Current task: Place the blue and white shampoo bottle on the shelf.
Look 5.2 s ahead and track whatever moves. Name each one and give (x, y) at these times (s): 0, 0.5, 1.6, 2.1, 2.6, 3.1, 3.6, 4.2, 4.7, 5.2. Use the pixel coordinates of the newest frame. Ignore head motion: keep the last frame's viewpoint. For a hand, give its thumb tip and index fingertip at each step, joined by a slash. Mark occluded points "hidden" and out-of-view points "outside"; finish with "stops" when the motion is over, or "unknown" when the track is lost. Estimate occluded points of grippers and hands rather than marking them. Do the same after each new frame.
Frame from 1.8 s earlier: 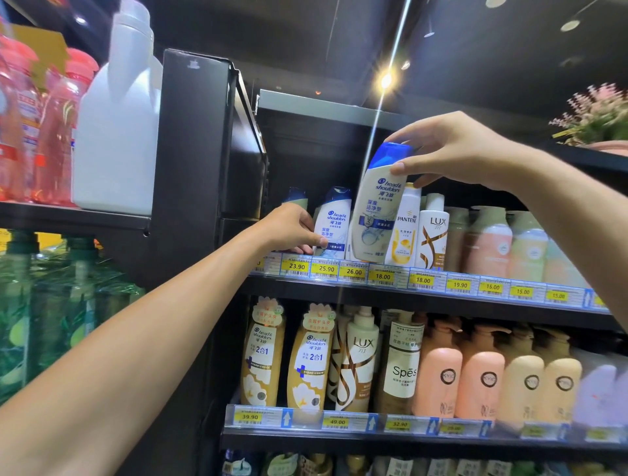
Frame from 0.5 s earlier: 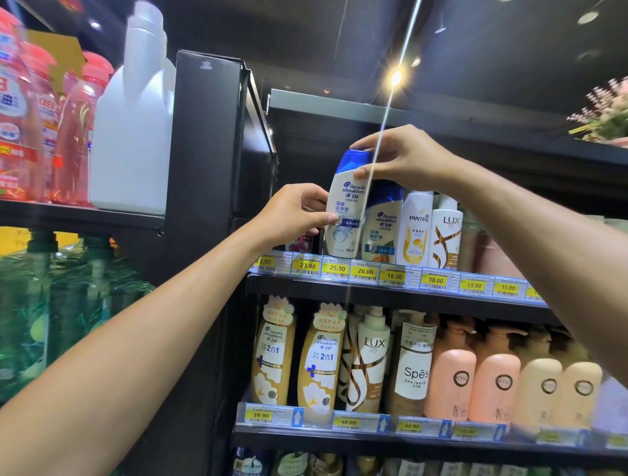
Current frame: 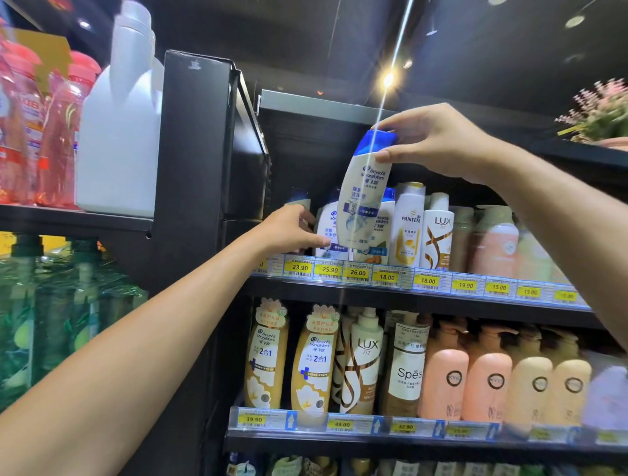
blue and white shampoo bottle: (364, 190) (383, 198) (339, 207) (340, 216) (338, 222) (338, 222) (346, 224) (344, 227) (344, 227) hidden
left hand: (330, 244)/(314, 227) (333, 245)/(321, 244) (331, 221)/(326, 208) (333, 234)/(327, 224) (331, 243)/(318, 220) (331, 240)/(324, 228) (328, 247)/(312, 232) (305, 324)/(293, 264) outside outside
right hand: (382, 158)/(374, 136) (399, 162)/(389, 138) (349, 176)/(345, 153) (349, 191)/(345, 170) (343, 205)/(343, 183) (344, 213)/(341, 180) (342, 211)/(344, 174) (345, 322)/(354, 281) outside outside

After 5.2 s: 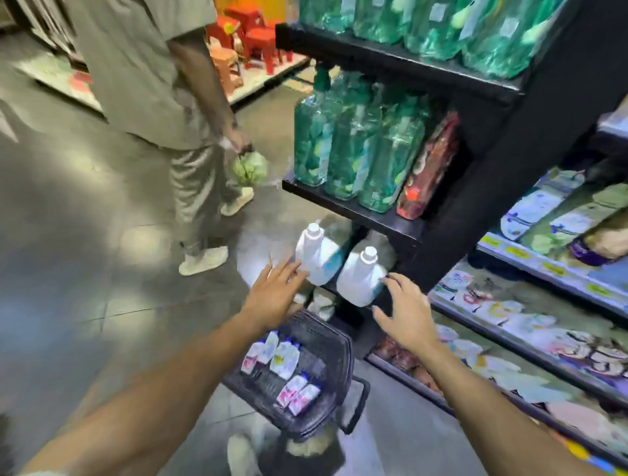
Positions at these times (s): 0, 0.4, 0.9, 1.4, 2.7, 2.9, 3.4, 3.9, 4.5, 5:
pink-label shampoo bottle: (304, 398) (304, 398) (304, 398) (304, 398) (303, 396) (303, 399) (303, 383) (280, 325) (257, 245) (289, 156)
pink-label shampoo bottle: (291, 390) (291, 390) (291, 390) (296, 383) (271, 368) (267, 366) (265, 350) (243, 315) (208, 232) (243, 148)
left hand: (300, 308)/(304, 272) (261, 336)/(263, 307) (279, 373)/(272, 355) (293, 398)/(284, 391) (266, 375)/(264, 373) (263, 374)/(262, 372) (261, 361)/(260, 352) (238, 329)/(240, 317) (202, 248)/(206, 235) (236, 172)/(246, 148)
right hand: (374, 312)/(382, 284) (319, 332)/(326, 311) (309, 358)/(312, 349) (316, 366)/(313, 362) (313, 379)/(310, 380) (312, 380)/(310, 381) (304, 382)/(303, 372) (280, 324)/(283, 315) (259, 234)/(261, 228) (299, 134)/(301, 133)

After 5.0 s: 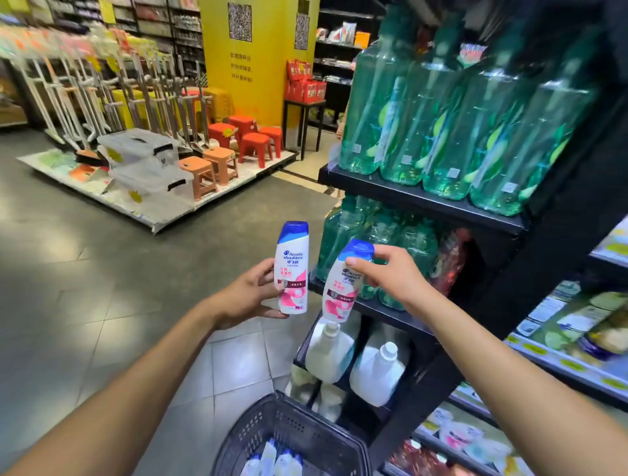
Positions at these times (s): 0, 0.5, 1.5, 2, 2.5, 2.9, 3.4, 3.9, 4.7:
pink-label shampoo bottle: (344, 282) (545, 234) outside outside outside outside outside outside hidden
pink-label shampoo bottle: (291, 268) (448, 204) outside outside outside outside outside outside outside
left hand: (286, 290)/(292, 267) (434, 224)/(446, 201) outside outside outside outside outside outside outside
right hand: (349, 261)/(349, 259) (550, 198)/(545, 199) outside outside outside outside outside outside outside

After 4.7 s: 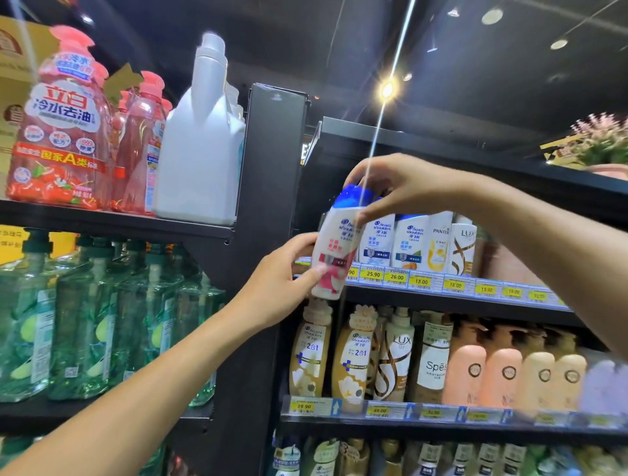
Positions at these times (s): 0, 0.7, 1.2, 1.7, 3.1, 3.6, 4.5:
pink-label shampoo bottle: (339, 242) (340, 215) (338, 229) (336, 230) (335, 232) (328, 237) hidden
left hand: (320, 265)/(327, 235) (309, 262)/(306, 220) (302, 258)/(304, 219) (299, 256)/(303, 219) (298, 257)/(303, 221) (247, 335)/(248, 290) outside
right hand: (359, 215)/(351, 190) (346, 196)/(343, 173) (343, 216)/(343, 194) (339, 236)/(344, 199) (339, 231)/(344, 185) (305, 306)/(306, 279) outside

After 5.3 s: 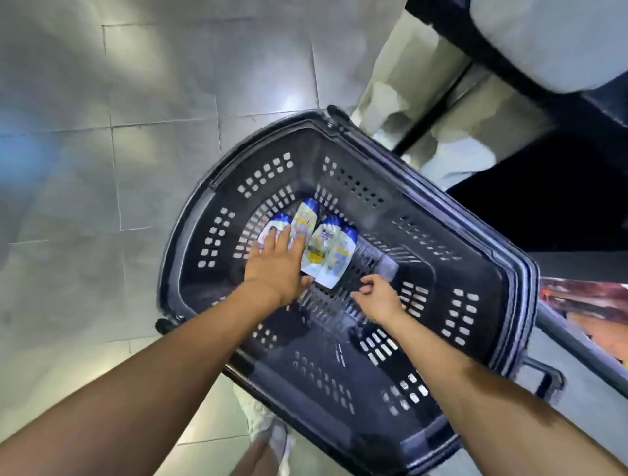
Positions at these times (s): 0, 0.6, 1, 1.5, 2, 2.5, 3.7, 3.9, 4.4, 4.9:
yellow-label shampoo bottle: (337, 258) (346, 266) (382, 294) (378, 289) (412, 281) hidden hidden hidden hidden hidden
yellow-label shampoo bottle: (320, 246) (320, 246) (329, 240) (318, 286) (321, 267) hidden hidden hidden hidden hidden
left hand: (312, 274)/(302, 226) (311, 254)/(304, 227) (321, 246)/(328, 217) (330, 278)/(322, 255) (328, 271)/(324, 237) unknown
right hand: (353, 296)/(363, 286) (336, 266)/(347, 270) (372, 289)/(378, 299) (365, 285)/(364, 292) (391, 288)/(395, 279) unknown

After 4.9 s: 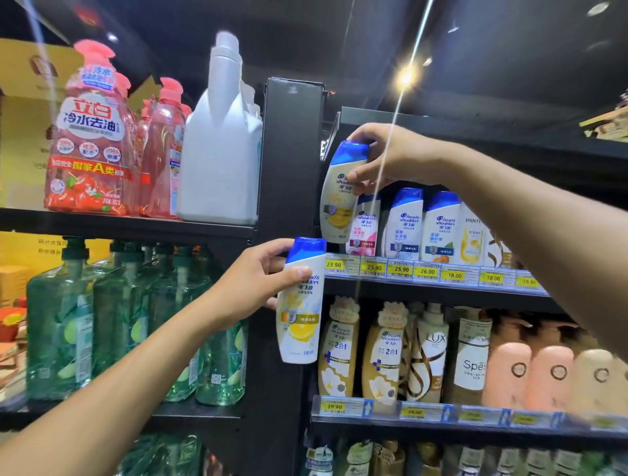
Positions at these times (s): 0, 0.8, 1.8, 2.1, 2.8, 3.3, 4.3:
yellow-label shampoo bottle: (341, 193) (330, 220) (329, 221) (330, 220) (339, 211) (339, 211) hidden
yellow-label shampoo bottle: (301, 300) (302, 303) (302, 302) (303, 304) (345, 288) (346, 195) (332, 222)
left hand: (308, 269)/(314, 250) (309, 271)/(314, 250) (309, 272)/(314, 249) (310, 273)/(314, 252) (359, 261)/(335, 248) (315, 278)/(301, 236) (308, 281)/(301, 235)
right hand: (350, 179)/(347, 154) (334, 211)/(340, 193) (333, 239)/(342, 200) (338, 233)/(338, 181) (357, 255)/(343, 228) (356, 167)/(353, 148) (334, 235)/(340, 181)

